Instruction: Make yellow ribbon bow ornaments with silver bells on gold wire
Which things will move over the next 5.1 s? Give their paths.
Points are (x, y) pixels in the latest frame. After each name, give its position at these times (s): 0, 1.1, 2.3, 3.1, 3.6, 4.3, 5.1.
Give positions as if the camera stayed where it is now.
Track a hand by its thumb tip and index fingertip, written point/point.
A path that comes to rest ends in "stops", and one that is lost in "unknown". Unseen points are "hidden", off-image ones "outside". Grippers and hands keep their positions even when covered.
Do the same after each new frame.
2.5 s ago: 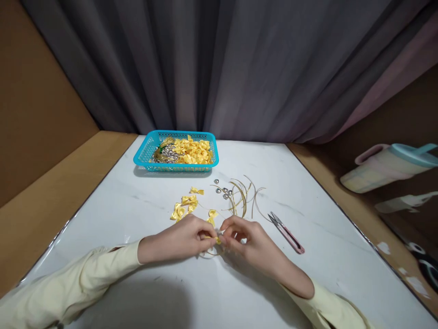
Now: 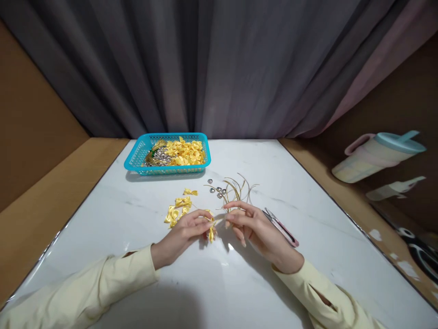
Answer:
yellow ribbon bow ornament with wire loop: (211, 231) (221, 235) (231, 206) (237, 161) stops
small silver bell: hidden hidden hidden hidden (191, 213) (201, 219) (214, 227)
left hand: (213, 223)/(212, 219) (214, 223)/(222, 235) (208, 227)/(208, 236) (201, 281)/(196, 281) (194, 230)/(190, 224) (213, 211)/(213, 227) (217, 220)/(225, 230)
right hand: (228, 215)/(224, 209) (229, 221)/(231, 231) (233, 204)/(235, 202) (197, 201)/(197, 195) (185, 208)/(197, 211) (241, 212)/(234, 182) (218, 220)/(224, 247)

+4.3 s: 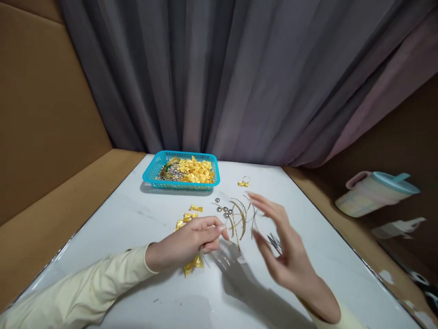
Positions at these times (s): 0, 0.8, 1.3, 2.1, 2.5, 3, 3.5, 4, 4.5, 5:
small silver bell: (213, 233) (226, 242) hidden hidden (226, 243) hidden hidden hidden hidden hidden
left hand: (230, 225)/(227, 240) (230, 235)/(235, 246) (226, 246)/(230, 248) (231, 239)/(230, 252) (225, 235)/(226, 245) (226, 236)/(226, 245) (229, 234)/(225, 246) (227, 242)/(233, 234) (215, 245)/(228, 236) (223, 242)/(227, 248)
right hand: (253, 228)/(249, 201) (230, 236)/(234, 263) (232, 238)/(241, 258) (228, 244)/(227, 253) (234, 238)/(231, 248) (234, 240)/(222, 243) (235, 243)/(221, 237) (236, 242)/(223, 242) stops

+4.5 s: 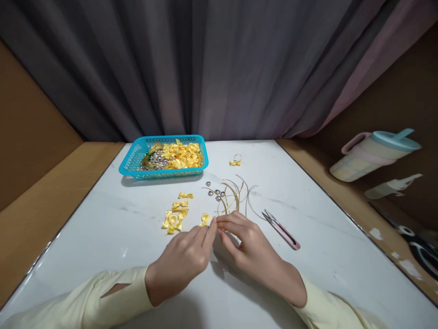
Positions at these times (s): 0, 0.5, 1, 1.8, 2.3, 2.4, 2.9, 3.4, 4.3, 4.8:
thin gold wire: (216, 227) (216, 227) (218, 230) (219, 229) (219, 231) (219, 231) (219, 230) (218, 230) (222, 242) (221, 244)
left hand: (202, 237)/(216, 224) (211, 232)/(216, 237) (218, 233)/(217, 237) (218, 227)/(216, 236) (219, 230)/(218, 237) (219, 231)/(217, 238) (216, 228)/(216, 237) (216, 231)/(220, 234) (209, 217)/(210, 214) (207, 217)/(210, 213)
right hand: (223, 230)/(209, 230) (223, 230)/(210, 232) (219, 234)/(213, 243) (224, 228)/(226, 228) (221, 232)/(226, 236) (220, 233)/(226, 237) (214, 235)/(221, 231) (219, 228)/(215, 227) (226, 237)/(217, 243) (225, 240)/(217, 246)

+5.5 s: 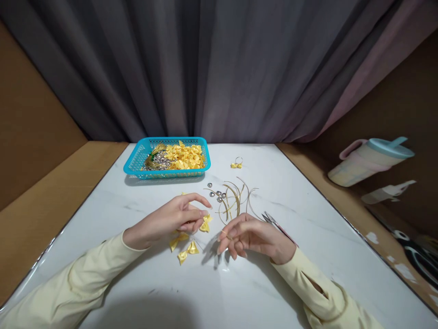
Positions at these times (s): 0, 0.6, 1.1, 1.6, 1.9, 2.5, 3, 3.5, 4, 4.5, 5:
thin gold wire: (223, 241) (223, 240) (223, 239) (219, 240) (220, 241) (221, 239) (224, 241) (227, 249) (228, 246) (230, 243) (263, 221)
left hand: (210, 212)/(212, 209) (206, 209)/(209, 206) (206, 213)/(208, 203) (205, 210)/(207, 204) (204, 211)/(207, 205) (204, 212)/(207, 207) (203, 217)/(206, 208) (203, 220)/(203, 207) (223, 272)/(239, 281) (233, 292)/(245, 288) (206, 275)/(207, 270)
right hand: (231, 236)/(220, 241) (230, 238)/(223, 242) (229, 241)/(223, 248) (233, 240)/(219, 242) (232, 238)/(219, 242) (232, 241)/(218, 243) (238, 248)/(226, 236) (244, 259)/(229, 242) (200, 226)/(208, 253) (232, 210)/(236, 214) (259, 213)/(255, 222)

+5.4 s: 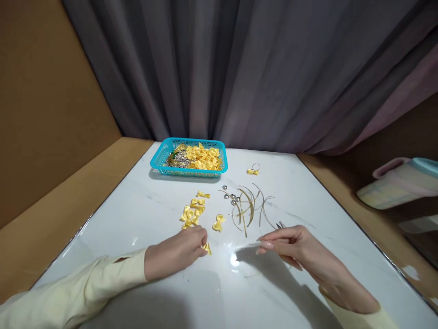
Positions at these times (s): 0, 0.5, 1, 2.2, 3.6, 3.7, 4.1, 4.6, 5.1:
thin gold wire: (251, 244) (245, 239) (245, 230) (246, 224) (244, 226) (244, 225) (241, 223) (241, 226) (242, 227)
yellow ribbon bow: (206, 248) (228, 224) (237, 226) (233, 227) (235, 224) (234, 223) (230, 216) (232, 221) (232, 223)
left hand: (205, 249)/(203, 252) (234, 223)/(228, 222) (230, 214)/(229, 229) (237, 225)/(236, 238) (235, 221)/(232, 224) (235, 220)/(232, 223) (231, 213)/(229, 218) (235, 218)/(230, 231) (235, 222)/(233, 232)
right hand: (260, 241)/(256, 245) (245, 237)/(242, 237) (242, 231)/(241, 235) (240, 227)/(237, 236) (234, 231)/(237, 248) (234, 229)/(234, 244) (238, 227)/(236, 244) (238, 234)/(237, 248) (238, 235)/(239, 250)

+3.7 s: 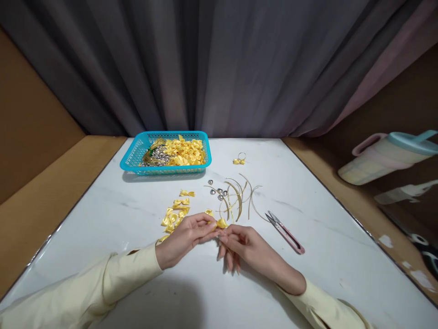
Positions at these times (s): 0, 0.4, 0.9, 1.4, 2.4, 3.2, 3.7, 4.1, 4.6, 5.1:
thin gold wire: (229, 227) (226, 225) (227, 227) (228, 228) (228, 229) (228, 228) (228, 227) (227, 231) (227, 238) (222, 232)
yellow ribbon bow: (220, 223) (215, 216) (218, 222) (219, 223) (219, 226) (218, 230) (220, 234) (220, 228) (230, 252) (221, 247)
left hand: (219, 223)/(216, 226) (214, 215)/(214, 219) (219, 220)/(215, 234) (219, 225)/(219, 235) (219, 224)/(217, 239) (220, 229)/(216, 238) (222, 236)/(219, 245) (221, 231)/(221, 238) (229, 249)/(224, 255) (230, 255)/(224, 244)
right hand: (218, 234)/(220, 248) (223, 231)/(223, 248) (223, 237)/(224, 252) (224, 238)/(226, 254) (226, 241)/(227, 256) (223, 243)/(225, 259) (227, 244)/(226, 260) (222, 236)/(227, 255) (230, 225)/(239, 248) (222, 228)/(234, 249)

